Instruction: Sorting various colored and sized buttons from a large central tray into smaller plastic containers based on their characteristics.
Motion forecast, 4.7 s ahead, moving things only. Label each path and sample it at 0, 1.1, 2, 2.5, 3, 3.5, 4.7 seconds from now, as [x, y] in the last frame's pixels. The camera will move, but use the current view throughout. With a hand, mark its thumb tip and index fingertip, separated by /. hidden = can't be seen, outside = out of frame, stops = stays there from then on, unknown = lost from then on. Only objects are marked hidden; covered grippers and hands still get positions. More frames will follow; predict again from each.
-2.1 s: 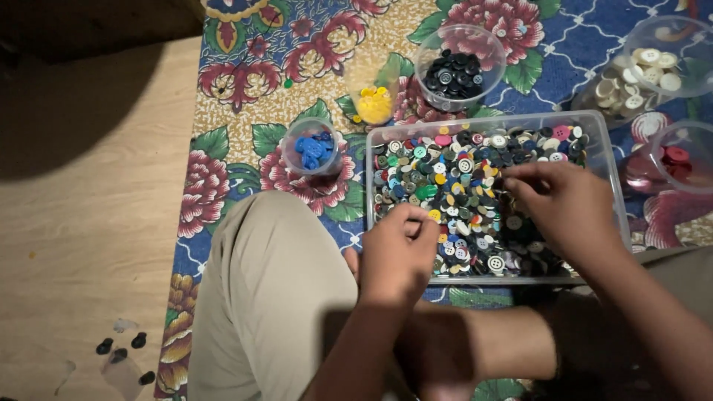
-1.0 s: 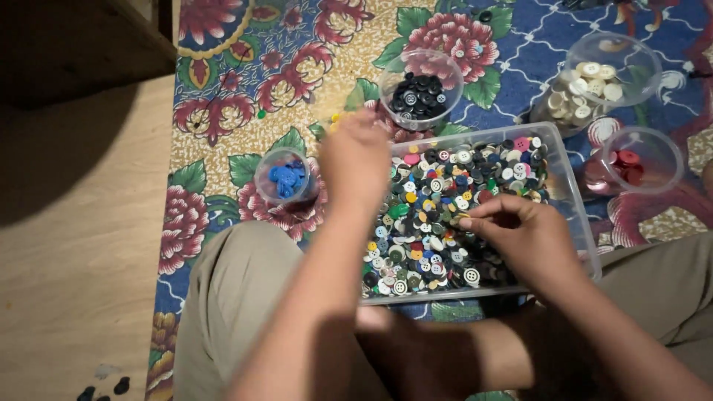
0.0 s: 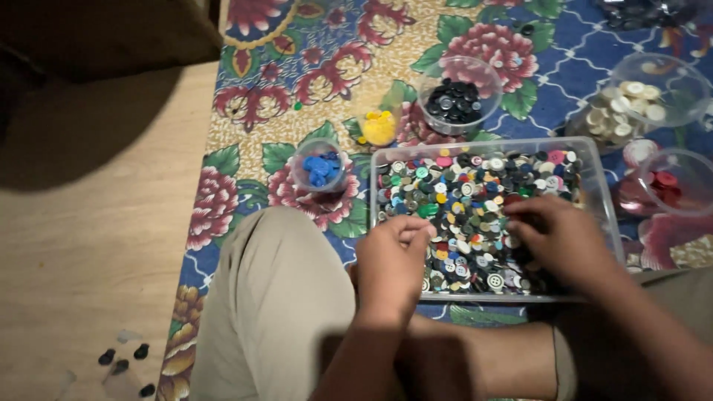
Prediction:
small yellow button: hidden hidden [457, 218] [454, 242] [448, 247] [460, 241] hidden
left hand: [424, 234]/[427, 229] [450, 249]/[448, 254] [420, 256]/[433, 244] [445, 250]/[449, 249] [439, 252]/[444, 253] [451, 247]/[456, 244] [358, 90]/[346, 85]
right hand: [515, 231]/[510, 216] [464, 253]/[452, 243] [468, 224]/[470, 216] [466, 251]/[458, 230] [493, 223]/[500, 215] [510, 232]/[506, 222] [553, 234]/[541, 211]

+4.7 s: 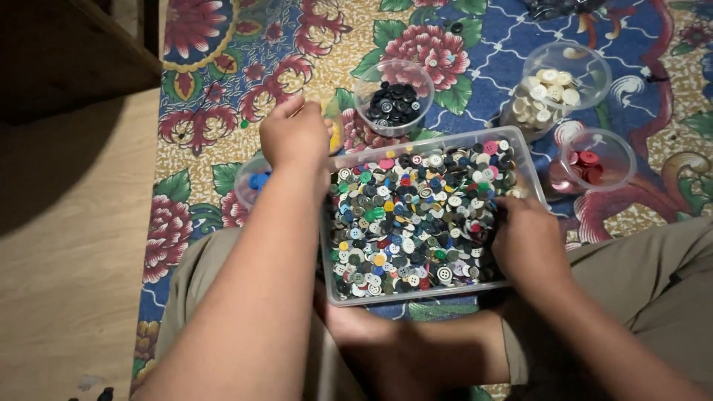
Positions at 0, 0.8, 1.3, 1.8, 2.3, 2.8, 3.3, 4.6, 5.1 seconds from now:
small yellow button: hidden hidden [492, 214] [442, 238] hidden hidden hidden hidden hidden
left hand: [307, 104]/[296, 100] [376, 250]/[375, 234] [399, 270]/[403, 252] [432, 258]/[437, 247] [371, 224]/[383, 221] [342, 166]/[349, 168] [419, 245]/[374, 215] [367, 261]/[363, 259] [397, 266]/[394, 266]
right hand: [509, 226]/[497, 206] [489, 228]/[498, 211] [491, 226]/[482, 218] [450, 250]/[449, 245] [414, 257]/[407, 242] [421, 276]/[386, 266] [474, 247]/[441, 219] [427, 278]/[412, 267] [437, 286]/[424, 284]

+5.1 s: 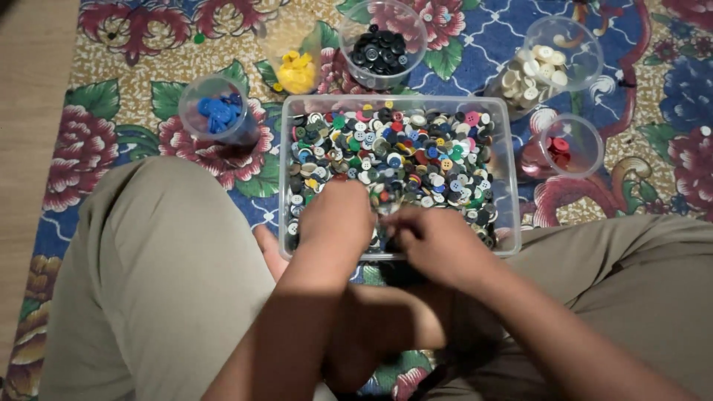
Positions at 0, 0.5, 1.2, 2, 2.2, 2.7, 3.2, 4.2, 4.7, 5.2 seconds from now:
left hand: [361, 214]/[357, 215] [394, 198]/[389, 176] [403, 185]/[366, 157] [403, 179]/[354, 167] [421, 167]/[372, 134] [332, 197]/[340, 186] [336, 183]/[333, 167] [331, 179]/[327, 169] [289, 22]/[286, 35] [374, 217]/[362, 198]
right hand: [401, 237]/[386, 234] [450, 201]/[423, 176] [452, 225]/[438, 200] [422, 236]/[409, 222] [429, 231]/[418, 216] [430, 252]/[397, 250] [425, 253]/[385, 242] [431, 249]/[394, 241] [435, 248]/[400, 236] [431, 199]/[441, 159]

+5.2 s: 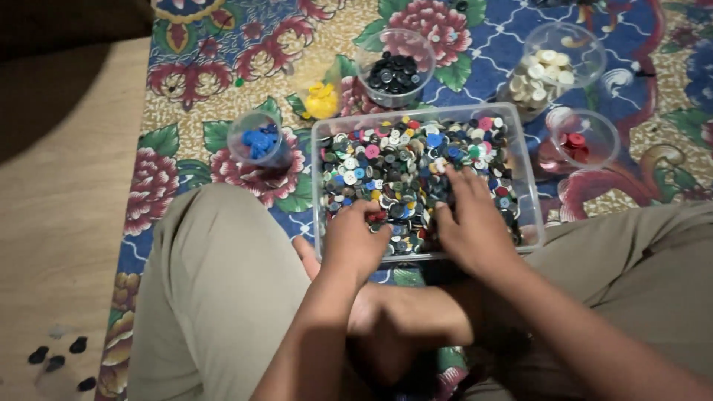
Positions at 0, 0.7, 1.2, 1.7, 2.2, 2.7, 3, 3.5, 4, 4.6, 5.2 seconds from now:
small yellow button: hidden hidden hidden hidden hidden hidden hidden [431, 185] [441, 177] [415, 187] [386, 208]
left hand: [388, 230]/[376, 212] [389, 231]/[362, 181] [390, 237]/[380, 188] [385, 242]/[390, 225] [383, 240]/[386, 224] [384, 244]/[387, 228] [382, 245]/[388, 226] [387, 243]/[391, 228] [421, 193]/[421, 177] [416, 192]/[414, 186] [387, 214]/[385, 210]
right hand: [439, 209]/[447, 169] [430, 196]/[441, 156] [420, 223]/[382, 213] [457, 185]/[454, 175] [426, 189]/[431, 183] [433, 189]/[433, 183] [425, 194]/[432, 176] [435, 190]/[442, 183] [443, 189]/[436, 182] [430, 198]/[422, 189] [401, 217]/[409, 175]

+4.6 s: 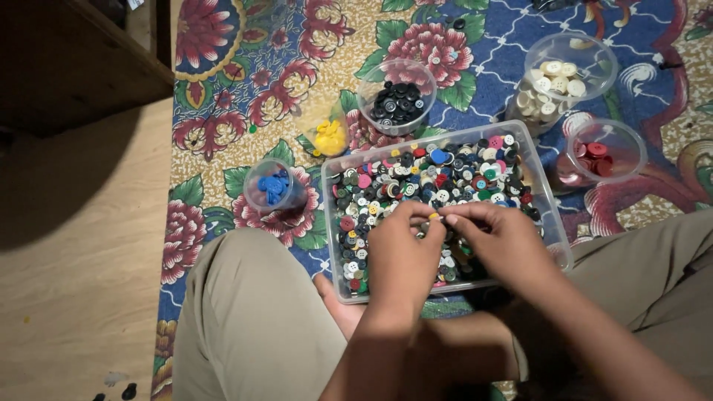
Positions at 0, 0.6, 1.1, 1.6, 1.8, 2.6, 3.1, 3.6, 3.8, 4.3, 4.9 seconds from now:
small yellow button: [435, 216] [406, 241] [382, 220] hidden hidden hidden hidden hidden hidden hidden hidden
left hand: [435, 224]/[433, 217] [408, 248]/[406, 242] [383, 231]/[386, 225] [313, 141]/[306, 136] [343, 183]/[331, 166] [431, 280]/[449, 267] [386, 247]/[388, 235] [349, 234]/[360, 229] [384, 249]/[396, 251] [390, 261]/[390, 245] [419, 288]/[428, 292]
right hand: [452, 225]/[443, 216] [424, 247]/[428, 202] [481, 239]/[474, 226] [479, 235]/[472, 211] [475, 233]/[466, 209] [492, 278]/[460, 262] [491, 257]/[449, 251] [492, 252]/[471, 236] [482, 255]/[460, 240] [472, 273]/[458, 269] [456, 280]/[446, 274]

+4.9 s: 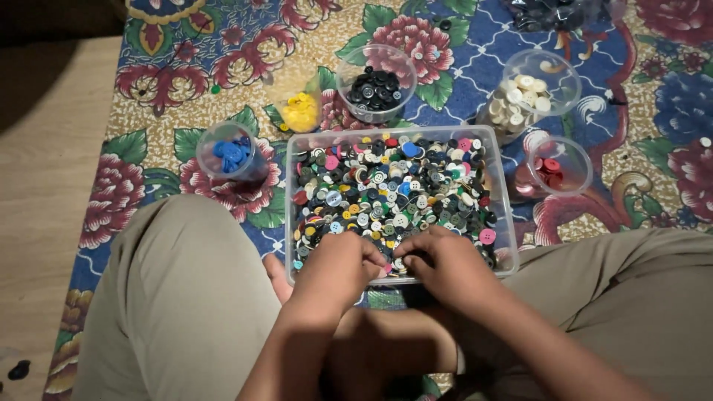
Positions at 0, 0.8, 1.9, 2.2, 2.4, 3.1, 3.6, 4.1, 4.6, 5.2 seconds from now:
large pink button: [385, 267] [409, 247] [401, 255] stops
blue button: hidden [407, 187] [407, 187] [407, 187] [407, 187] [407, 187] [407, 187] [406, 185] [392, 212] hidden
left hand: [374, 268]/[381, 273] [392, 244]/[393, 242] [438, 225]/[441, 209] [446, 242]/[444, 213] [438, 254]/[428, 216] [358, 264]/[357, 235] [352, 259]/[349, 225] [369, 261]/[359, 234] [383, 229]/[379, 213] [238, 149]/[237, 143]
right hand: [408, 265]/[400, 259] [416, 254]/[409, 249] [458, 226]/[442, 224] [591, 165]/[561, 164] [536, 184]/[520, 184] [406, 245]/[382, 229] [427, 260]/[429, 238] [410, 196]/[410, 181] [399, 219]/[399, 205] [392, 230]/[381, 217]

